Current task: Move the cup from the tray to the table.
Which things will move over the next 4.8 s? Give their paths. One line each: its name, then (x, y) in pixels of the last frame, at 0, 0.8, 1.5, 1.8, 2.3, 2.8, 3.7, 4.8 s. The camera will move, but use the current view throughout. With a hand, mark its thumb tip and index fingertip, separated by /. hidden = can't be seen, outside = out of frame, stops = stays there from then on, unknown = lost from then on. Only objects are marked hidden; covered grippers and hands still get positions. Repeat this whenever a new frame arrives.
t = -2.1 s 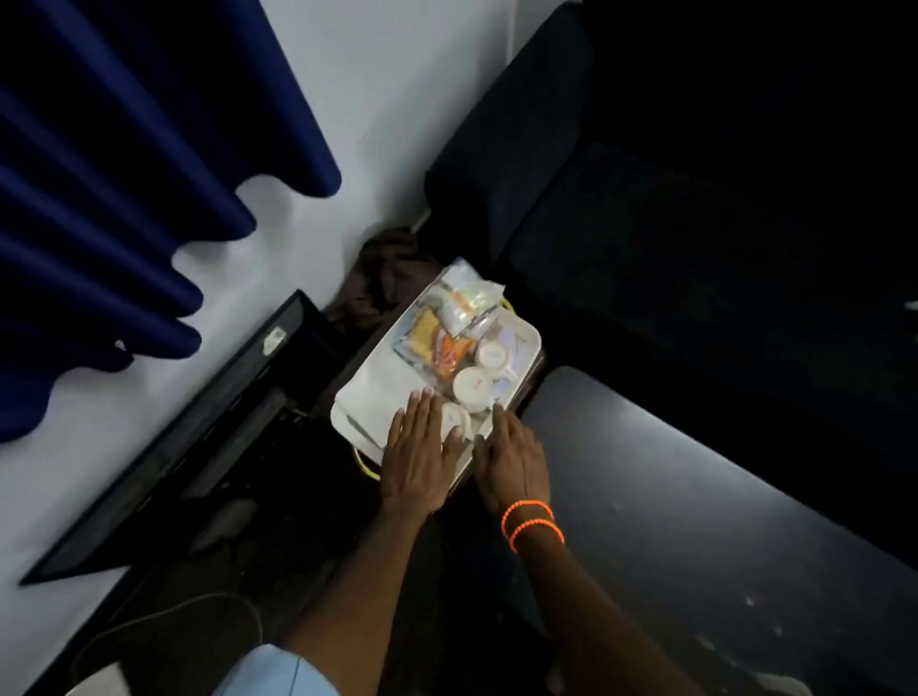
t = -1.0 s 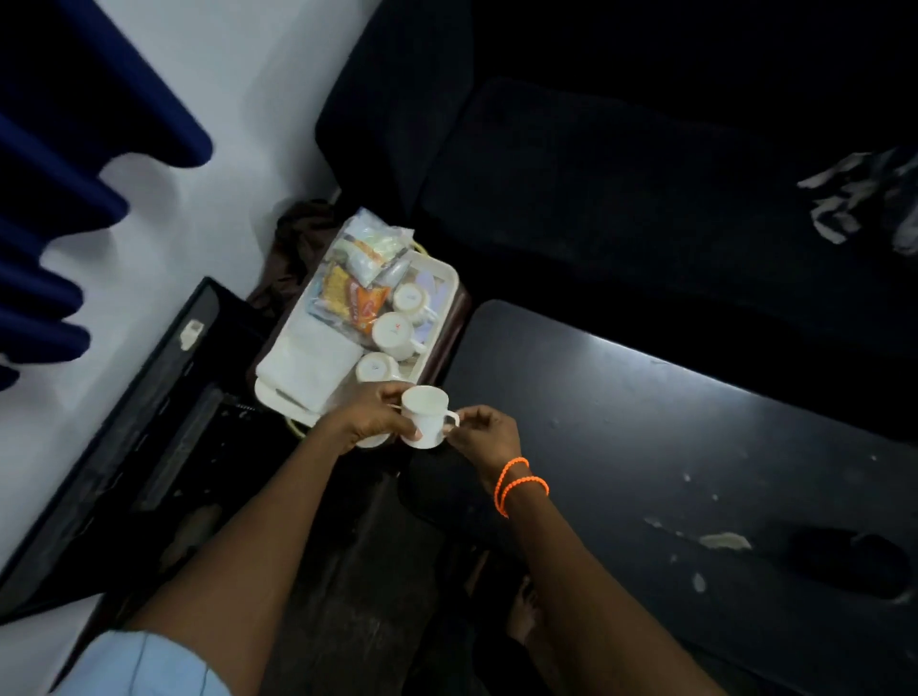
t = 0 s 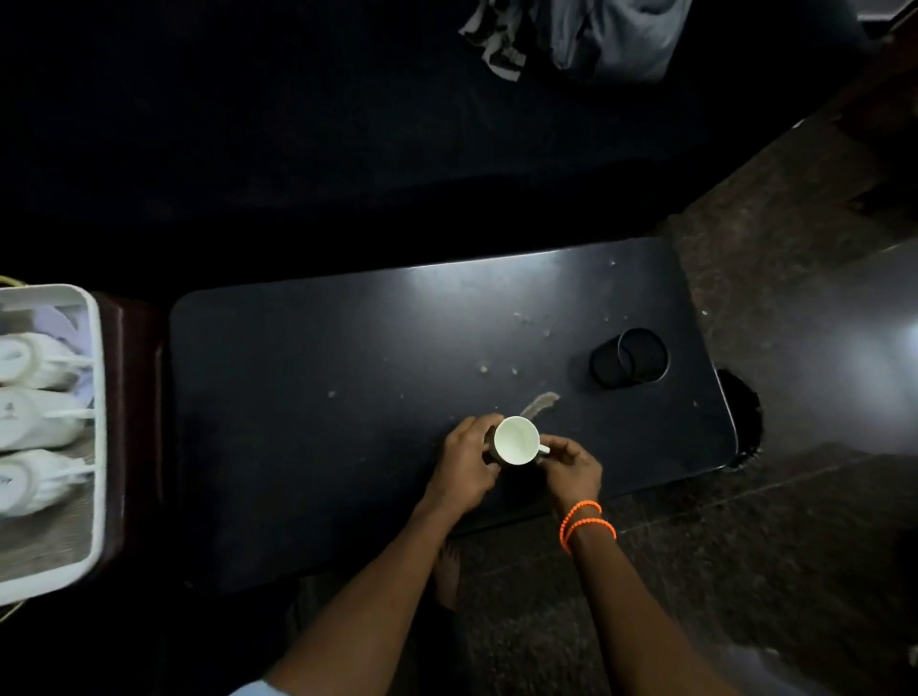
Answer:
small white teacup: (34, 481) (21, 478) (59, 470) (284, 433) (381, 461) stops
tall white mug: (32, 418) (32, 418) (32, 418) (32, 418) (32, 418) (32, 418) (83, 428) (348, 388)
left hand: (490, 472)/(499, 421) outside (19, 467)/(51, 462) (304, 460)/(277, 431) (386, 485)/(370, 452) (183, 425)/(178, 400) (71, 438)/(80, 416) (160, 389)/(141, 356)
right hand: (535, 470)/(537, 447) (81, 488)/(62, 478) (97, 470)/(125, 443) (304, 476)/(313, 465) (401, 490)/(404, 481) (249, 494)/(251, 490) (127, 397)/(134, 381) (321, 322)/(315, 305)

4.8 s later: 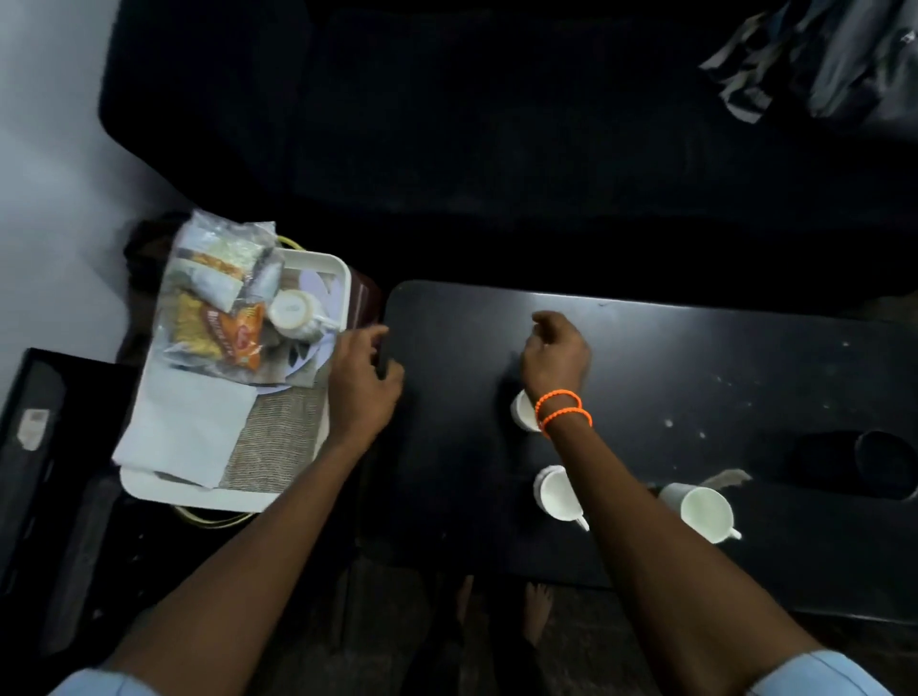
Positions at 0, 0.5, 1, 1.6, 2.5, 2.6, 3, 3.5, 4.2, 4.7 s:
tall white mug: (700, 512) (700, 512) (700, 512) (700, 512) (700, 512) (700, 512) (695, 509) (684, 529) (685, 542) hidden
small white teacup: (558, 492) (558, 492) (558, 492) (558, 492) (569, 493) (570, 493) (575, 493) (576, 513) (581, 534) (575, 534)
small white teacup: (297, 314) (299, 313) (333, 297) (534, 327) (659, 418) stops
left hand: (391, 366)/(383, 334) (274, 290)/(294, 310) (322, 287)/(317, 294) (546, 364)/(531, 317) (645, 458)/(636, 408) (623, 470)/(612, 427) (600, 515)/(559, 469) (590, 539)/(565, 493) (592, 567)/(577, 503) (589, 505)/(546, 460)
right hand: (537, 340)/(533, 321) (335, 307)/(329, 333) (360, 291)/(362, 314) (580, 279)/(550, 311) (694, 428)/(694, 430) (683, 460)/(695, 451) (668, 535)/(694, 481) (660, 543)/(696, 512) (653, 540)/(699, 534) (657, 496)/(705, 501)

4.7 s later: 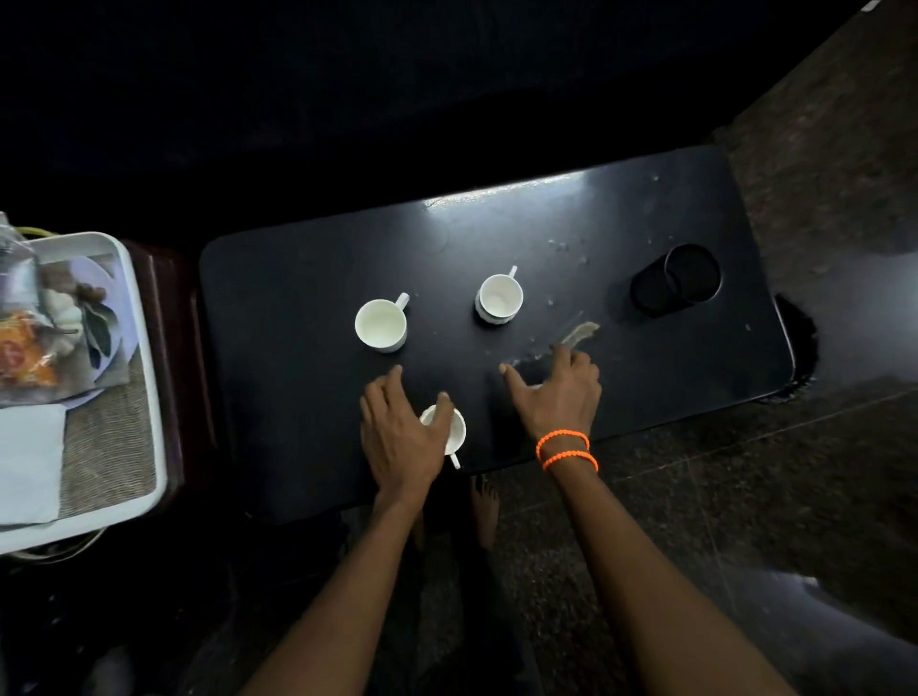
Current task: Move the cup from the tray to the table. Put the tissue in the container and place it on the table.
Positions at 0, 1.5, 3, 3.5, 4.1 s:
tall white mug: (382, 324) (425, 324) (425, 332) stops
small white teacup: (499, 299) (514, 304) stops
left hand: (444, 398)/(397, 371) (459, 333)/(410, 315) (123, 371)/(110, 387) outside outside
right hand: (505, 368)/(551, 358) (500, 315)/(525, 279) (183, 373)/(172, 329) (12, 434)/(62, 379) outside/(7, 423)

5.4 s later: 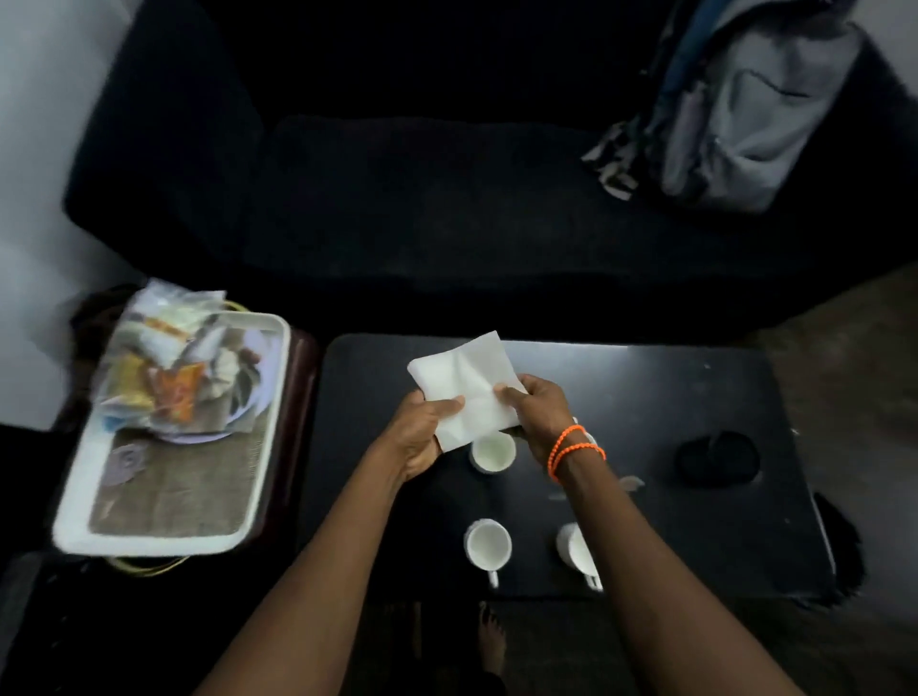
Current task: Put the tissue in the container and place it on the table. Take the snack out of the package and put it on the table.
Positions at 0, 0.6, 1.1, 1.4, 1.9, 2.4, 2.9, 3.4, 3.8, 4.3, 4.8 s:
white paper tissues: (468, 390) (664, 467) (759, 471) (749, 467) (739, 456) (731, 453) (734, 472) (703, 502) (696, 507) (722, 507) (722, 507)
black mesh container: (717, 459) (717, 459) (717, 459) (717, 459) (717, 459) (716, 472) (725, 490) (697, 522) (689, 529) (675, 518) (660, 506)
left hand: (465, 407)/(466, 391) (655, 506)/(665, 471) (765, 505)/(781, 482) (770, 489)/(772, 483) (742, 465)/(741, 465) (698, 425)/(713, 448) (723, 432)/(725, 461) (674, 467)/(693, 493) (668, 471)/(679, 498) (594, 408)/(589, 447) (312, 370)/(311, 367)
right hand: (499, 391)/(496, 391) (693, 497)/(702, 476) (805, 501)/(790, 467) (789, 469)/(777, 459) (784, 466)/(779, 457) (805, 436)/(767, 472) (813, 456)/(754, 483) (783, 491)/(729, 505) (769, 493)/(726, 514) (674, 398)/(689, 400) (347, 367)/(372, 336)

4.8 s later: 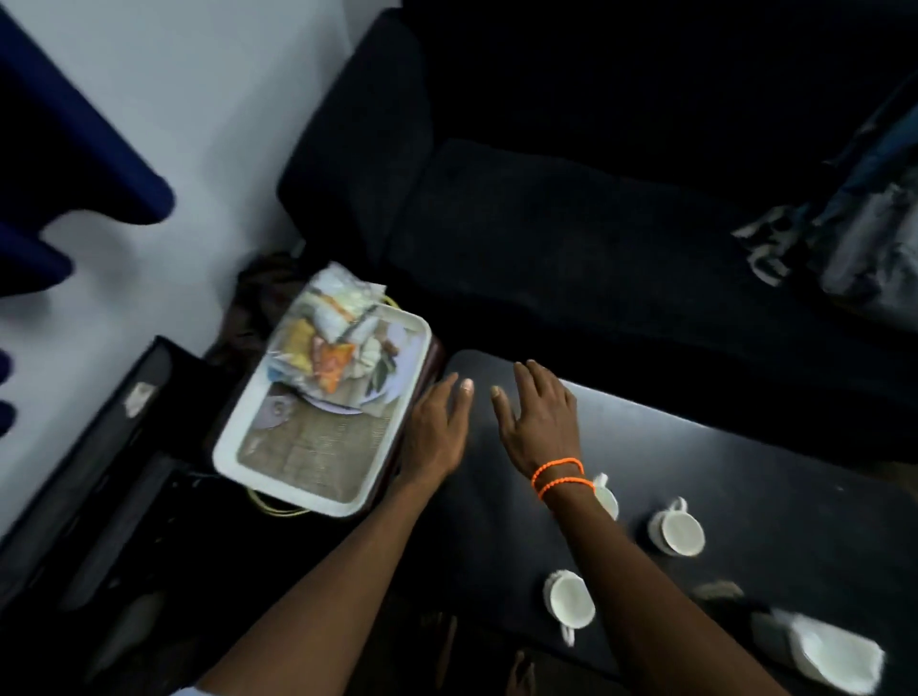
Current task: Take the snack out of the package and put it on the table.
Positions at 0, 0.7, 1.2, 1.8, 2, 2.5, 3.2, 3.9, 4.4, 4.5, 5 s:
clear zip bag with blue seal: (327, 334) (345, 332) (316, 313) (462, 325) (505, 380) (495, 426) (492, 399) (486, 403) (470, 395) (467, 394) (461, 399)
green snack packet: (337, 304) (324, 296) (296, 280) (447, 290) (498, 347) (494, 367) (487, 400) (544, 374) (592, 353) (590, 372) (539, 417)
orange and white snack packet: (331, 363) (326, 359) (300, 338) (433, 353) (481, 406) (482, 469) (477, 448) (459, 432) (447, 421) stops
maroon and yellow snack packet: (296, 346) (289, 335) hidden hidden hidden hidden hidden hidden (451, 373) stops
left hand: (466, 384)/(457, 378) (313, 348)/(296, 334) (280, 302)/(311, 311) (420, 319)/(453, 328) (468, 375)/(487, 393) (491, 384)/(480, 395) (443, 356)/(448, 381) (449, 363)/(456, 359) (420, 352)/(425, 376) (420, 354)/(424, 380) (422, 362)/(428, 372)
right hand: (498, 390)/(521, 366) (338, 335)/(353, 334) (340, 279)/(321, 307) (460, 331)/(461, 326) (509, 389)/(511, 382) (500, 409)/(498, 409) (525, 381)/(530, 399) (468, 390)/(482, 391) (600, 369)/(610, 362) (595, 387)/(605, 385) (547, 393)/(559, 386)

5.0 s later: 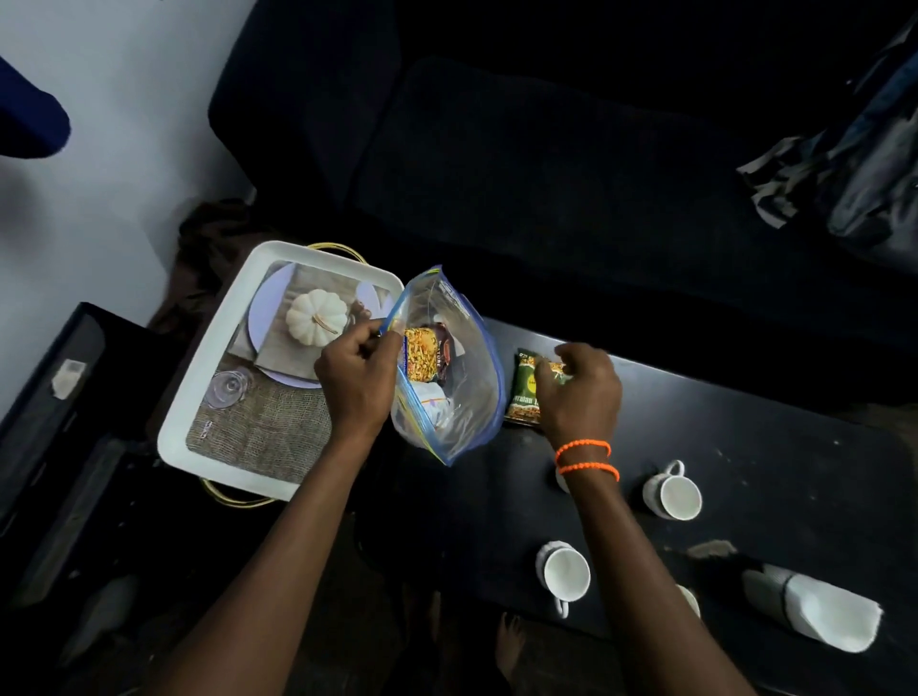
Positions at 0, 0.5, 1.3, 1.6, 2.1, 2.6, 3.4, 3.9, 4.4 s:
clear zip bag with blue seal: (443, 366) (459, 385) (436, 371) (437, 369) (441, 375) (457, 407) (440, 387) (444, 391) (624, 364)
orange and white snack packet: (429, 405) (472, 381) (538, 346) (516, 338) (478, 399) stops
maroon and yellow snack packet: (426, 353) (441, 348) (415, 345) (414, 355) (417, 355) (430, 365) (562, 325) (523, 390) hidden
left hand: (395, 332)/(402, 342) (421, 347)/(435, 349) (386, 328)/(399, 319) (374, 326)/(386, 342) (398, 339)/(409, 341) (407, 363)/(419, 354) (371, 341)/(379, 362) (357, 336)/(381, 338) (607, 350)/(604, 320)
right hand: (542, 361)/(556, 353) (435, 375)/(434, 380) (563, 354)/(557, 358) (532, 368)/(533, 349) (481, 336)/(474, 326) (425, 377)/(435, 381) (599, 353)/(589, 327) (535, 378)/(550, 359) (632, 391)/(638, 357)

